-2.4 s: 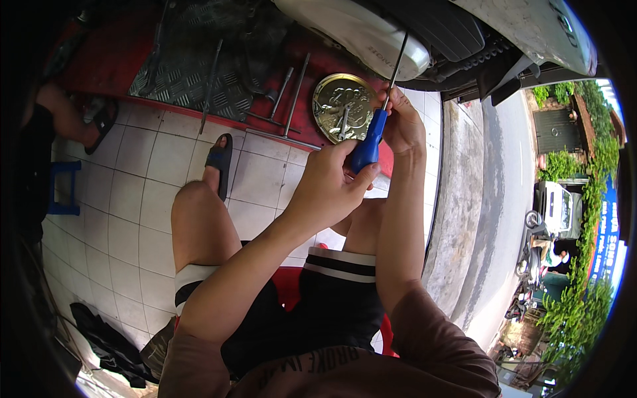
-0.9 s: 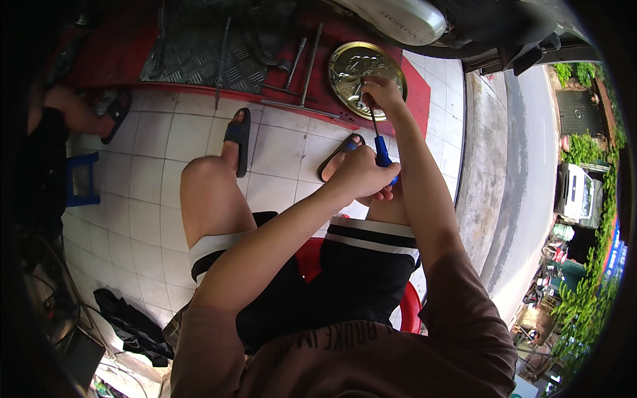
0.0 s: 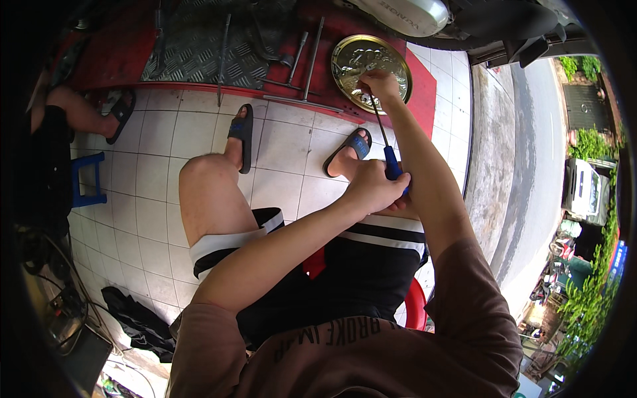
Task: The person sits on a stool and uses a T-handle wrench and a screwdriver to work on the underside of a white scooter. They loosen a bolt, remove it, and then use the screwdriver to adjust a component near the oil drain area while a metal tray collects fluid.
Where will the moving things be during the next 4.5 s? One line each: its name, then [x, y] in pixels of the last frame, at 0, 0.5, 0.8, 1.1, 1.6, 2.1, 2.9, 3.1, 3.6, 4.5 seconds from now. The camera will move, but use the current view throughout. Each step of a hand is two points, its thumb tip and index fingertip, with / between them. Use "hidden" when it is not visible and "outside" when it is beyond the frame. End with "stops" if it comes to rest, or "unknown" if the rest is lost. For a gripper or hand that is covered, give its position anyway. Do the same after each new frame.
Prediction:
blue-handled screwdriver: [388, 152] [380, 132] [397, 121] [442, 109] [456, 102] [454, 101] [473, 102] [482, 96] [459, 91] [481, 98]
left hand: [407, 177]/[398, 184] [398, 161]/[384, 167] [400, 159]/[383, 154] [426, 162]/[426, 126] [447, 153]/[445, 119] [446, 154]/[442, 120] [452, 144]/[437, 139] [427, 123]/[409, 131] [459, 147]/[450, 141] [483, 142]/[465, 153]
right hand: [361, 76]/[360, 78] [371, 67]/[362, 69] [415, 58]/[401, 56] [462, 44]/[454, 32] [463, 38]/[460, 28] [462, 36]/[458, 22] [478, 110]/[470, 122] [482, 102]/[481, 116] [465, 101]/[448, 103] [480, 113]/[462, 93]

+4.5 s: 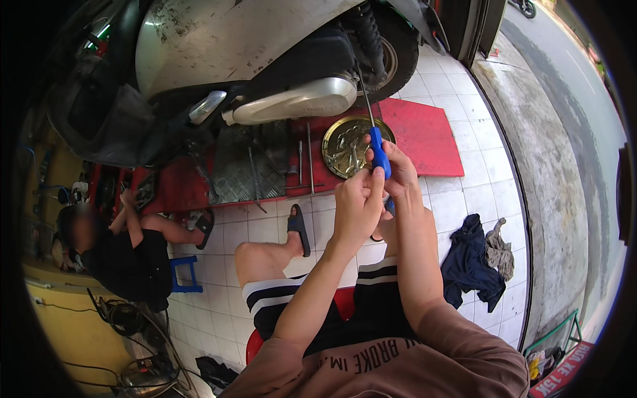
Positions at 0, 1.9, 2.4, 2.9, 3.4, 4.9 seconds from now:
left hand: [384, 168]/[387, 183] [369, 170]/[380, 173] [366, 171]/[382, 176] [369, 167]/[383, 176] [371, 174]/[384, 171] [376, 176]/[367, 162]
right hand: [389, 142]/[368, 138] [376, 136]/[357, 135] [381, 134]/[360, 135] [387, 132]/[364, 132] [375, 135]/[360, 136] [375, 141]/[359, 136]

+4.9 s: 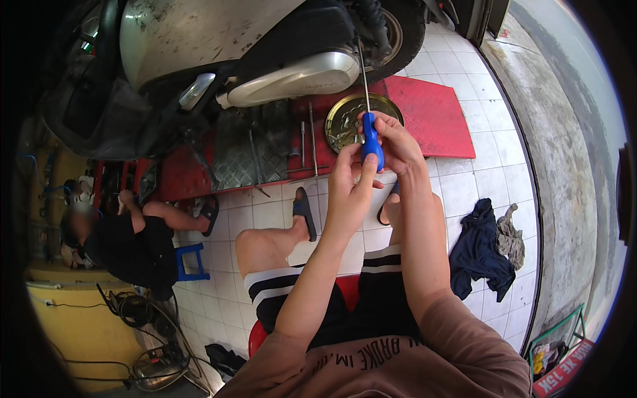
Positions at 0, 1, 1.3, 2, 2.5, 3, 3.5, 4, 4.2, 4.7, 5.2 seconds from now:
blue-handled screwdriver: [368, 118] [365, 120] [365, 117] [356, 120] [359, 119] [357, 120] [358, 130] [340, 185] [329, 173] [354, 127] [358, 98]
left hand: [379, 158]/[369, 143] [377, 154]/[369, 144] [373, 153]/[370, 144] [367, 152]/[360, 146] [372, 151]/[358, 140] [368, 153]/[361, 145] [369, 163]/[361, 154] [331, 197]/[336, 202] [318, 188]/[326, 189] [352, 167]/[343, 146] [388, 154]/[360, 123]
right hand: [377, 119]/[360, 114] [372, 115]/[361, 120] [375, 118]/[357, 112] [366, 116]/[348, 114] [369, 115]/[351, 115] [377, 74]/[367, 69] [367, 40]/[364, 40] [389, 115]/[385, 117] [387, 117]/[383, 123] [354, 110]/[343, 134] [357, 81]/[350, 111]

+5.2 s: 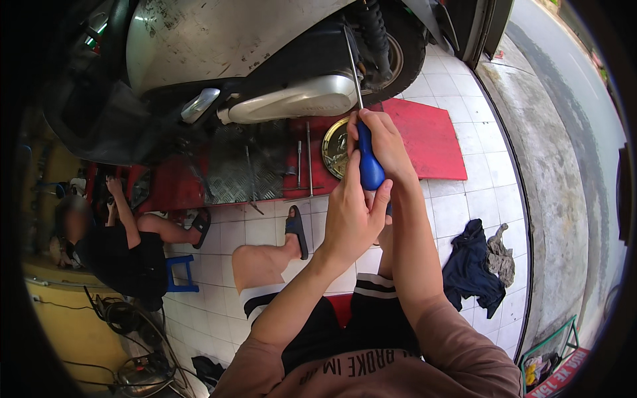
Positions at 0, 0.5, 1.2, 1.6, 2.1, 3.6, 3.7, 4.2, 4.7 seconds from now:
blue-handled screwdriver: [363, 124] [359, 116] [362, 115] [362, 116] [358, 106] [348, 94] [351, 96] stops
left hand: [389, 181]/[364, 150] [384, 170]/[361, 138] [384, 171]/[361, 138] [386, 171]/[360, 138] [382, 154]/[379, 142] [371, 145]/[342, 167] [370, 137]/[356, 162] [353, 144]/[344, 157] [329, 135]/[380, 153]
right hand: [363, 108]/[354, 136] [358, 100]/[352, 129] [360, 101]/[354, 130] [361, 100]/[355, 130] [376, 110]/[346, 118] [363, 108]/[330, 99] [364, 109]/[327, 100] [368, 103]/[344, 107] [376, 109]/[337, 96]

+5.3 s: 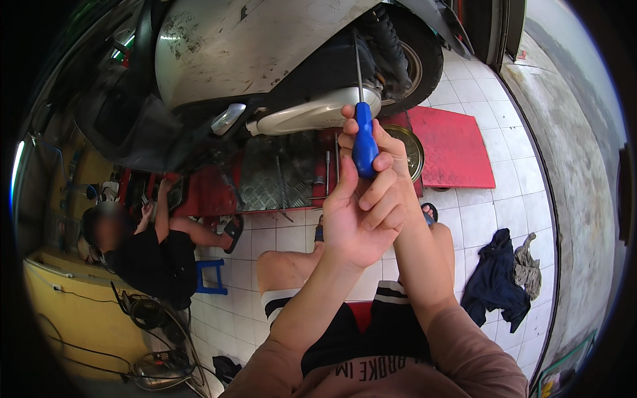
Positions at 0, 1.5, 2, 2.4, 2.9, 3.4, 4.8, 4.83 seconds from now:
blue-handled screwdriver: [362, 110] [362, 113] [360, 112] [353, 116] [361, 115] [358, 114] [348, 117] [351, 116]
left hand: [346, 152]/[380, 167] [375, 159]/[372, 179] [370, 156]/[377, 169] [329, 159]/[361, 176] [347, 155]/[367, 171] [346, 152]/[373, 168] [364, 165]/[348, 161] [366, 164]/[349, 160]
right hand: [381, 118]/[348, 111] [375, 108]/[357, 125] [374, 114]/[350, 117] [360, 122]/[341, 126] [378, 119]/[351, 117] [372, 117]/[346, 115] [362, 127]/[337, 119] [367, 128]/[339, 118]

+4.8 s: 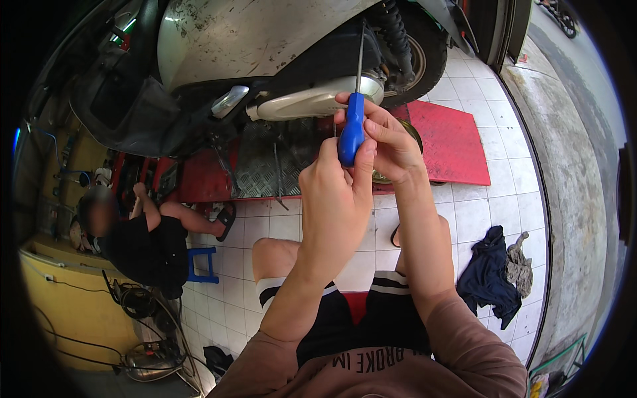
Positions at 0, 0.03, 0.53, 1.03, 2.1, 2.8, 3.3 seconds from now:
blue-handled screwdriver: [356, 101] [359, 101] [364, 102] [366, 104] [367, 107] [374, 109] [379, 111]
left hand: [371, 150]/[354, 145] [373, 149]/[355, 145] [382, 152]/[357, 137] [390, 147]/[359, 137] [366, 131]/[370, 125] [399, 154]/[397, 147] [382, 147]/[394, 148]
right hand: [370, 112]/[344, 103] [375, 113]/[346, 103] [379, 111]/[348, 100] [379, 107]/[350, 101] [363, 32]/[372, 21] [369, 23]/[375, 21] [369, 24]/[377, 18]

